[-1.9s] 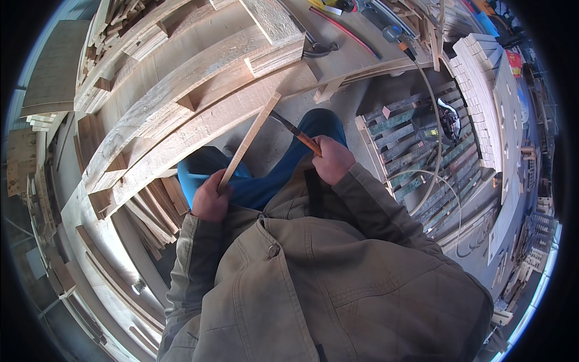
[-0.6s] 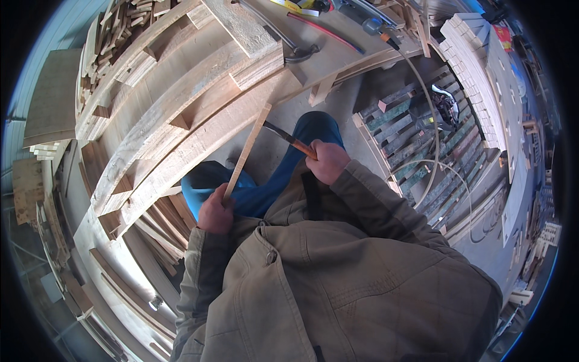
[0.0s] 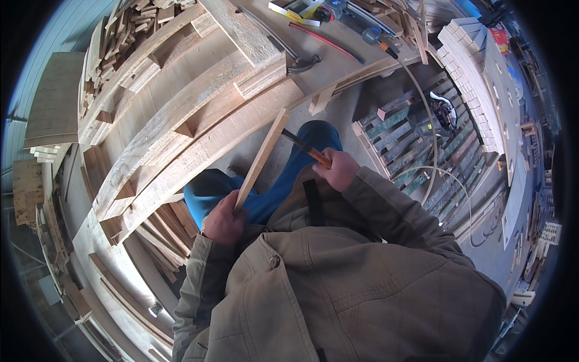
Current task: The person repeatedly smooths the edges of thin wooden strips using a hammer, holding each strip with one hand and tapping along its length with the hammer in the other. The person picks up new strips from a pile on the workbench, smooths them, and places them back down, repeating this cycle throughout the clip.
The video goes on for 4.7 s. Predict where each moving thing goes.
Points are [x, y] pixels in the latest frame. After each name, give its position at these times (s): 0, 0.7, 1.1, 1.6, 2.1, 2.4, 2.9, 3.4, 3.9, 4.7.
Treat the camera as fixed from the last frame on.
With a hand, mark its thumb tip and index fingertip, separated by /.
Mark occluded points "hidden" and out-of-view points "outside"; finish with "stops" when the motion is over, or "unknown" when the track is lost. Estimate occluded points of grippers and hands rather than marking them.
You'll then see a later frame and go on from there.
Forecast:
thin wooden strip: [262, 157] [260, 155] [253, 149] [244, 142] [249, 155] [254, 151] [264, 139] [264, 136] [266, 138] [266, 141]
orange-handled pliers: [307, 148] [303, 149] [292, 147] [280, 137] [301, 139] [299, 142] [295, 131] [288, 128] stops
left hand: [246, 212]/[240, 193] [242, 209]/[240, 193] [244, 207]/[241, 190] [241, 197]/[236, 184] [234, 207]/[230, 190] [243, 205]/[238, 189] [254, 195]/[246, 178] [258, 191]/[248, 174] [262, 193]/[251, 174] [260, 198]/[256, 181]
right hand: [314, 168]/[323, 165] [309, 168]/[317, 163] [294, 167]/[302, 164] [282, 162]/[287, 155] [317, 156]/[325, 150] [301, 163]/[301, 161] [287, 154]/[282, 156] [275, 149]/[269, 155] [271, 152]/[269, 151] [270, 155]/[273, 152]

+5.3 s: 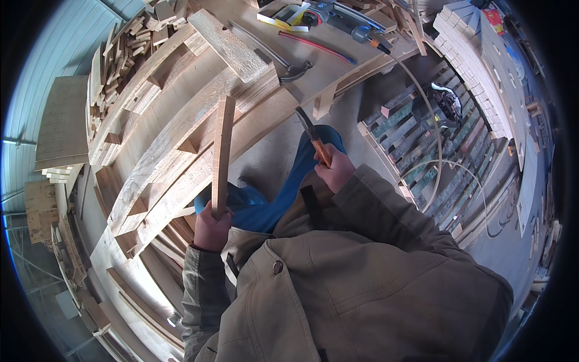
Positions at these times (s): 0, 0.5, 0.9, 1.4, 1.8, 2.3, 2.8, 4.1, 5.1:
thin wooden strip: [222, 154] [238, 159] [239, 160] [252, 164] [250, 177] [248, 174] [254, 176] [186, 214] [246, 186]
orange-handled pliers: [314, 138] [297, 153] [296, 149] [290, 161] [291, 163] [291, 161] [292, 161] [300, 145] [292, 147]
left hand: [227, 214]/[228, 202] [240, 216]/[239, 209] [243, 218]/[240, 205] [252, 222]/[237, 199] [236, 246]/[222, 226] [224, 243]/[222, 231] [227, 237]/[223, 230] [201, 213]/[180, 190] [247, 210]/[237, 195]
right hand: [316, 167]/[318, 159] [315, 169]/[312, 155] [310, 170]/[305, 157] [303, 181]/[298, 170] [302, 178]/[300, 170] [303, 179]/[302, 170] [303, 179]/[302, 168] [297, 176]/[299, 166] [297, 173]/[294, 159]

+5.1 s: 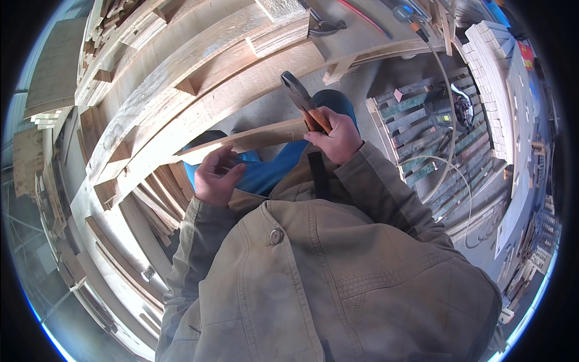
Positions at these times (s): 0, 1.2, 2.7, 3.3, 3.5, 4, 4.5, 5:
thin wooden strip: [246, 140] [244, 130] [247, 133] [249, 134] [251, 133] [254, 135] [257, 136] [260, 131]
orange-handled pliers: [307, 106] [315, 112] [303, 129] [303, 128] [303, 128] [307, 131] [308, 131] [311, 127]
left hand: [243, 167]/[233, 148] [230, 158]/[226, 138] [239, 165]/[234, 146] [241, 167]/[234, 147] [243, 167]/[236, 147] [245, 171]/[238, 148] [245, 185]/[240, 149] [241, 175]/[242, 141]
right hand: [307, 135]/[306, 120] [320, 136]/[320, 125] [321, 146]/[318, 132] [319, 144]/[317, 132] [318, 145]/[318, 133] [315, 148]/[323, 146] stops

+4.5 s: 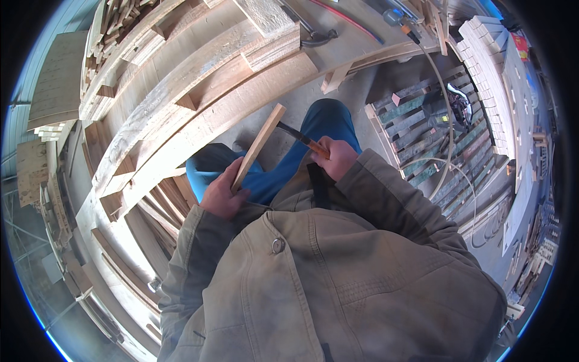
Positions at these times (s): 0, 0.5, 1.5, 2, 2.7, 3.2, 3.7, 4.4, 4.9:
thin wooden strip: [257, 148] [260, 142] [262, 131] [263, 126] [261, 119] [267, 117] [262, 116] [239, 127] [238, 130]
orange-handled pliers: [306, 140] [309, 137] [310, 125] [302, 127] [291, 118] [288, 112] [287, 109] [302, 128] [293, 134]
left hand: [247, 195]/[241, 160] [243, 186]/[242, 153] [248, 177]/[245, 144] [258, 175]/[249, 144] [260, 164]/[244, 136] [263, 164]/[245, 135] [257, 167]/[240, 133] [242, 178]/[240, 154] [243, 179]/[242, 158]
right hand: [311, 157]/[321, 155] [313, 153]/[319, 152] [317, 143]/[325, 139] [302, 148]/[299, 144] [281, 138]/[275, 140] [272, 127]/[266, 130] [273, 137]/[275, 134] [304, 151]/[305, 143] [306, 149]/[303, 134]

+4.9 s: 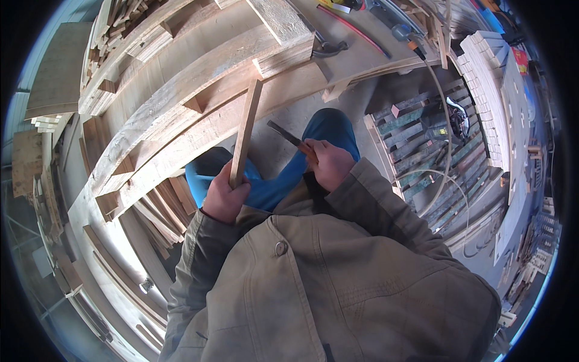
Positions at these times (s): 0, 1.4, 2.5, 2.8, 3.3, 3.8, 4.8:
thin wooden strip: [243, 136] [241, 135] [243, 135] [248, 145] [181, 144] [134, 252] [114, 238]
orange-handled pliers: [298, 143] [292, 137] [304, 134] [307, 134] [311, 133] [311, 136] [298, 151]
left hand: [246, 186]/[246, 165] [247, 183]/[244, 162] [248, 185]/[241, 159] [247, 206]/[241, 179] [208, 215]/[202, 197] [165, 255]/[155, 260] [147, 245]/[136, 251]
right hand: [310, 158]/[307, 143] [320, 145]/[311, 120] [327, 150]/[319, 127] [327, 152]/[318, 132] [329, 149]/[317, 134] [328, 151]/[321, 140] [317, 161]/[314, 152]

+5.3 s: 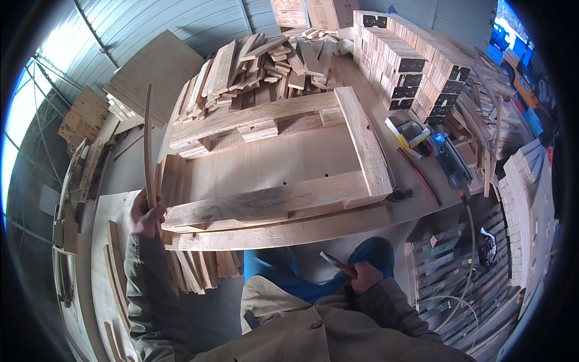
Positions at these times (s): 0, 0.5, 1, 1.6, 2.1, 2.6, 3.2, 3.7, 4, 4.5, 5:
orange-handled pliers: [340, 265] [346, 261] [344, 259] [344, 258] [340, 260] [338, 259] [338, 258] [341, 256] [343, 255] [346, 252] [350, 252]
rough-sawn wooden strip: [363, 138] [363, 138] [363, 138] [363, 138] [363, 138] [363, 138] [363, 138] [362, 141] [360, 137] [361, 187] [337, 233]
left hand: [160, 206]/[151, 186] [224, 56]/[208, 50] [176, 168]/[171, 152] [159, 216]/[145, 209] [144, 213]/[142, 210] [135, 203]/[129, 196] [326, 154]/[318, 153] [358, 158]/[354, 160] [350, 147]/[348, 145] [328, 236]/[331, 217] [302, 278]/[302, 260]

